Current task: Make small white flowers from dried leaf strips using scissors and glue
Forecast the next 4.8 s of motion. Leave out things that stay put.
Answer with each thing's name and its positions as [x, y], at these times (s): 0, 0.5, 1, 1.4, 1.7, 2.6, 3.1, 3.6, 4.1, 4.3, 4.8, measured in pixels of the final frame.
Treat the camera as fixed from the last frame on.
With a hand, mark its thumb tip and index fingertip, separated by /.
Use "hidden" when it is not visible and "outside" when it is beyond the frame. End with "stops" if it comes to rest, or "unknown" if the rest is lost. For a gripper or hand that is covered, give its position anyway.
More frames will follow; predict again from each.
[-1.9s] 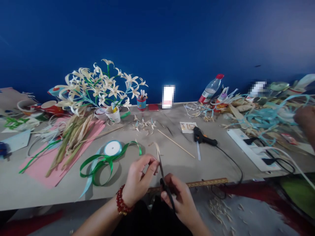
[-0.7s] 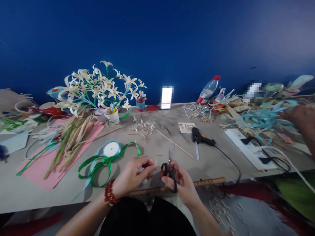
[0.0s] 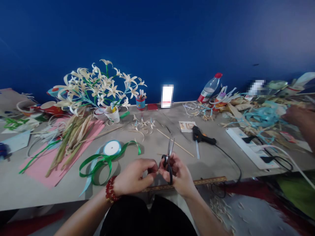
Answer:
black-handled scissors: [168, 162] [168, 167] [168, 181] [167, 182] [166, 182] [162, 165] [157, 160] stops
small pale leaf petal strip: [158, 170] [150, 160] [153, 165] [152, 164] [151, 163] [150, 165] [156, 165] [160, 173] [161, 171] [157, 166] [157, 158]
left hand: [151, 176]/[154, 179] [152, 159]/[150, 161] [152, 161]/[149, 162] [153, 160]/[148, 161] [151, 160]/[148, 162] [149, 161]/[148, 162] [153, 164]/[152, 167] [155, 174]/[155, 178] [153, 172]/[153, 174] [151, 168]/[151, 172] [152, 162]/[153, 165]
right hand: [158, 173]/[165, 163] [163, 177]/[165, 171] [168, 192]/[169, 185] [165, 192]/[171, 187] [163, 193]/[172, 188] [169, 171]/[171, 169] [159, 164]/[161, 169] [162, 172]/[164, 176] [163, 168]/[164, 172] [170, 150]/[169, 149] [177, 149]/[174, 149]

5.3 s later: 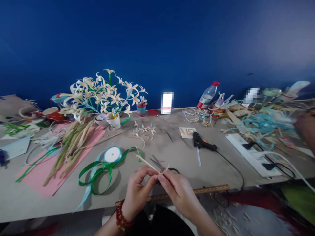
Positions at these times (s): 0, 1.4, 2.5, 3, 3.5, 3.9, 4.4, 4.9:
small pale leaf petal strip: [164, 171] [157, 177] [156, 178] [149, 162] [149, 136] [145, 134] hidden hidden
thin wooden stick: [157, 170] [152, 177] [152, 180] [176, 157] stops
left hand: [158, 175]/[159, 180] [153, 182]/[154, 185] [153, 184]/[155, 187] [144, 166]/[145, 168] [149, 138]/[150, 140] [143, 138]/[145, 135] [137, 149]/[141, 150] [139, 146]/[140, 146]
right hand: [160, 176]/[158, 184] [156, 181]/[161, 200] [155, 180]/[161, 201] [179, 161]/[180, 168] [180, 160]/[181, 163] stops

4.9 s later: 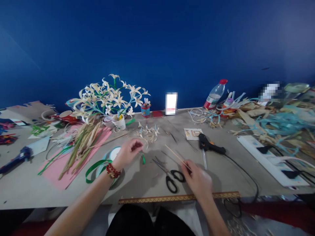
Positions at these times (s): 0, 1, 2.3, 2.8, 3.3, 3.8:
left hand: [141, 147]/[142, 146] [102, 181]/[105, 182] [119, 165]/[124, 155] [117, 164]/[118, 151] [125, 164]/[127, 150] [127, 174]/[130, 157]
right hand: [183, 164]/[184, 166] [181, 160]/[181, 160] stops

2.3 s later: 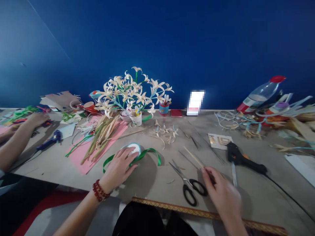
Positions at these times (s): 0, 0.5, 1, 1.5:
left hand: [135, 163]/[140, 154] [133, 161]/[134, 148] [140, 163]/[143, 148] [143, 174]/[147, 157]

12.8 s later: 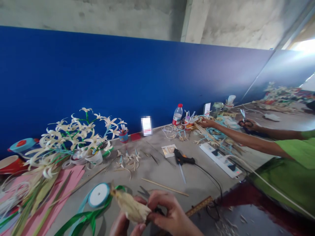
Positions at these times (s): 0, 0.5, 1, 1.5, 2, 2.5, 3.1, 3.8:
large dried corn husk: [131, 206] [127, 209] [129, 201] [133, 201] [128, 195] [127, 196] [126, 196] [128, 192]
right hand: [148, 220]/[149, 218] [144, 225]/[147, 221] [144, 219]/[148, 217] [145, 209]/[147, 208] [139, 207]/[143, 206] stops

